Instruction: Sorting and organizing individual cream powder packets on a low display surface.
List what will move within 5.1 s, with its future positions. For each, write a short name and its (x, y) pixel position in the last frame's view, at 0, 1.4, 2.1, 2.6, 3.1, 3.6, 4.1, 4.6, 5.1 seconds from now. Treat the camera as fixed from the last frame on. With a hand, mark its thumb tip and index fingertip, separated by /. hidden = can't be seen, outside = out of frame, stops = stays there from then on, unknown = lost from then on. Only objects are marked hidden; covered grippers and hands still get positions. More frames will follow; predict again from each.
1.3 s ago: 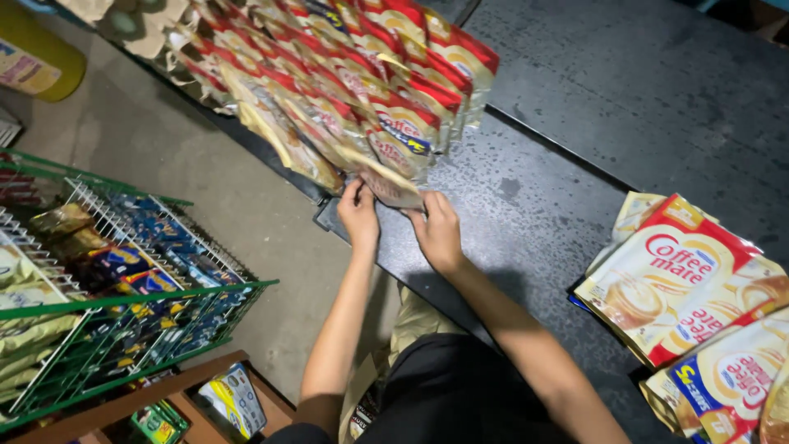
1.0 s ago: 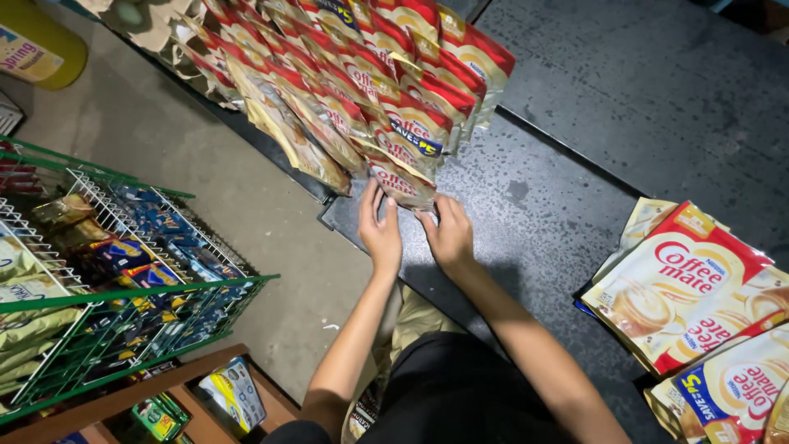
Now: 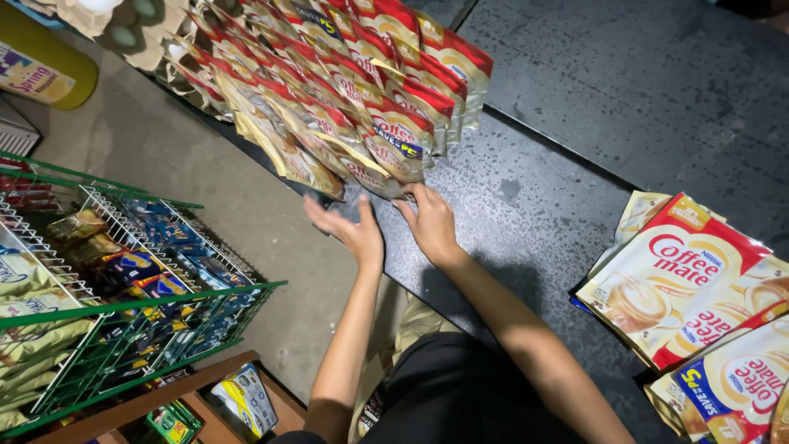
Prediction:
Coffee-mate pouch with red top: (663, 276) (663, 276) (737, 272) (649, 309) (609, 307) (630, 318) (603, 330) (591, 333) (575, 329)
left hand: (363, 198)/(310, 198) (314, 197)/(293, 176) (671, 290)/(687, 276) (593, 339)/(590, 329) (602, 310)/(600, 268) (613, 331)/(621, 302) (575, 332)/(592, 309) (559, 326)/(580, 310) (526, 307)/(540, 295)
right hand: (396, 203)/(408, 192) (585, 321)/(596, 307) (739, 340)/(754, 341) (631, 387)/(640, 390) (608, 352)/(675, 337) (638, 339)/(651, 331) (618, 340)/(635, 328) (625, 364)/(629, 343) (592, 349)/(606, 337)

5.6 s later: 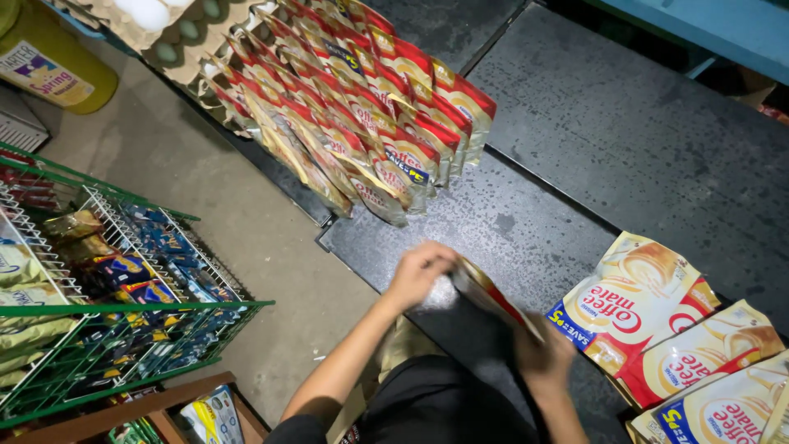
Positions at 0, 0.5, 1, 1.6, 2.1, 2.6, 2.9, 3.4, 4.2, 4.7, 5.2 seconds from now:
Coffee-mate pouch with red top: (493, 296) (394, 244) (373, 222) (359, 214) (356, 215) (355, 224) stops
Coffee-mate pouch with blue SAVE label: (620, 303) (620, 303) (620, 303) (620, 303) (620, 303) (620, 303) (616, 311) (593, 344) (545, 358) (613, 375) (588, 368)
left hand: (448, 264)/(452, 260) (370, 226)/(373, 224) (354, 214)/(359, 210) (347, 225)/(341, 219) (348, 226)/(340, 218) (339, 235)/(329, 236) (421, 273)/(418, 276) (567, 299)/(569, 282) (574, 348)/(602, 307) (594, 346)/(618, 344) (574, 364)/(591, 355)
right hand: (520, 322)/(522, 315) (426, 270)/(430, 268) (406, 251)/(411, 251) (392, 241)/(397, 240) (389, 243)/(394, 237) (484, 298)/(497, 276) (581, 371)/(601, 338) (611, 409)/(618, 388) (598, 366)/(639, 350) (647, 404)/(662, 399) (624, 424)/(629, 404)

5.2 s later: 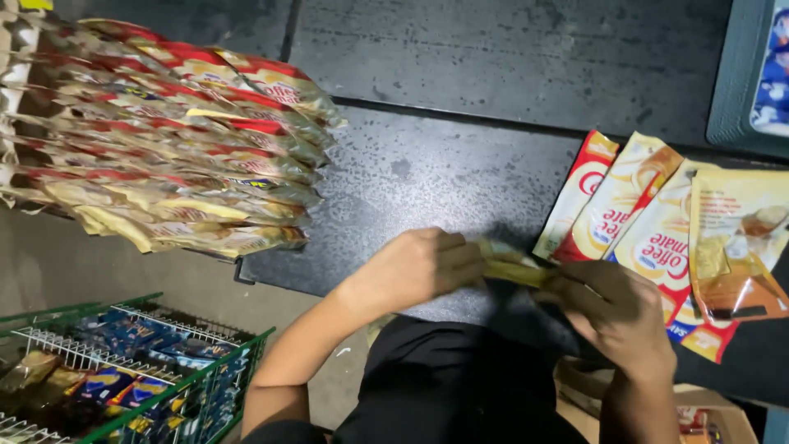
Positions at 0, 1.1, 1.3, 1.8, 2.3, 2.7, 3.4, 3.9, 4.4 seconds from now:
Coffee-mate pouch with blue SAVE label: (508, 268) (518, 240) (536, 241) (493, 223) (485, 226) (481, 222) (462, 244) (467, 260) (464, 250)
left hand: (467, 287)/(479, 269) (459, 266)/(433, 263) (445, 259)/(437, 248) (446, 225)/(391, 179) (442, 222)/(438, 211) (434, 218)/(435, 214) (454, 273)/(457, 233) (453, 274)/(463, 241) (445, 267)/(450, 233)
right hand: (554, 305)/(551, 285) (592, 238)/(560, 218) (611, 251)/(611, 253) (560, 225)/(553, 210) (519, 238)/(529, 220) (522, 230)/(527, 224) (499, 252)/(506, 238) (492, 264)/(498, 249) (477, 262)/(485, 241)

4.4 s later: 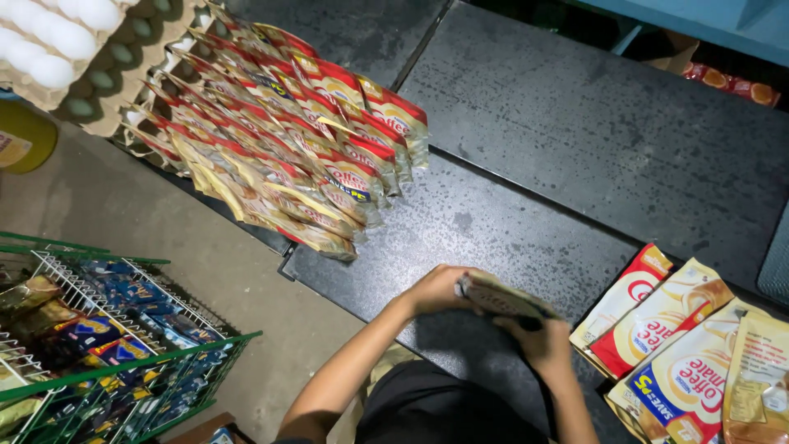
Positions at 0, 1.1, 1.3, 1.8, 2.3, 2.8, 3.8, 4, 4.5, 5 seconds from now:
Coffee-mate pouch with blue SAVE label: (505, 300) (511, 317) (507, 311) (496, 214) (444, 160) (432, 159) (442, 149) stops
Coffee-mate pouch with red top: (660, 321) (660, 321) (660, 321) (660, 321) (660, 321) (660, 321) (672, 319) (672, 313) (686, 360) (586, 360)
left hand: (479, 311)/(493, 282) (475, 331)/(487, 291) (468, 323)/(482, 286) (436, 225)/(438, 209) (432, 207)/(415, 169) (434, 207)/(410, 168) (733, 287)/(744, 257) (718, 278)/(732, 257) (656, 377)/(667, 371) (539, 366)/(571, 374)
right hand: (504, 318)/(517, 301) (497, 333)/(505, 313) (493, 325)/(498, 307) (472, 244)/(482, 228) (445, 188)/(455, 176) (435, 188)/(444, 172) (764, 326)/outside (771, 332)/outside (695, 372)/(717, 355) (617, 398)/(612, 373)

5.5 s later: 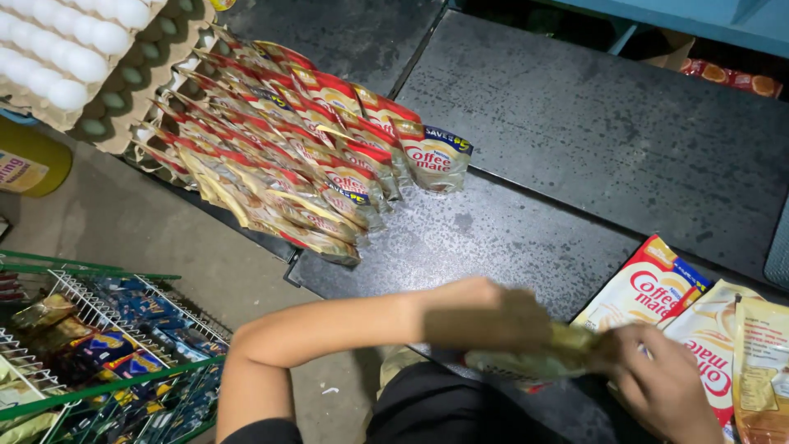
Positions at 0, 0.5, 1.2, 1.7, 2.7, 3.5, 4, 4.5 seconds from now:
Coffee-mate pouch with red top: (542, 355) (519, 288) (479, 304) (509, 295) (488, 225) (435, 188) (421, 178) (435, 184)
Coffee-mate pouch with blue SAVE label: (644, 294) (644, 294) (644, 294) (644, 294) (644, 294) (644, 294) (644, 294) (675, 306)
left hand: (522, 345)/(532, 337) (523, 239)/(531, 225) (480, 315)/(504, 301) (492, 296)/(495, 271) (470, 243)/(465, 218) (447, 223)/(421, 191) (444, 221)/(417, 191) (602, 343)/(630, 300)
right hand: (611, 361)/(608, 342) (561, 258)/(575, 243) (569, 305)/(588, 273) (557, 312)/(543, 273) (469, 254)/(485, 232) (444, 217)/(458, 200) (443, 215)/(459, 193) (636, 327)/(675, 308)

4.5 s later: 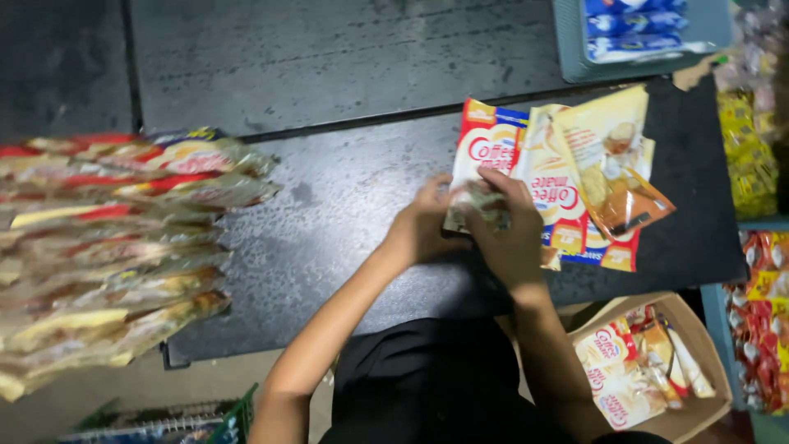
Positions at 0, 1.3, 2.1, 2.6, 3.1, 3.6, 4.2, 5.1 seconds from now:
Coffee-mate pouch with blue SAVE label: (486, 166) (434, 239) (432, 225) (416, 233) (416, 244) (392, 241) (228, 208) (211, 202)
left hand: (457, 233)/(455, 180) (413, 297)/(418, 286) (405, 237)/(405, 210) (369, 239)/(372, 227) (372, 257)/(372, 246) (356, 255)/(355, 238) (122, 231)/(130, 214) (118, 234)/(112, 229)
right hand: (465, 210)/(483, 172) (457, 299)/(455, 276) (454, 231)/(470, 223) (441, 231)/(455, 224) (442, 246)/(459, 234) (389, 249)/(390, 228) (266, 230)/(262, 202) (291, 213)/(266, 187)

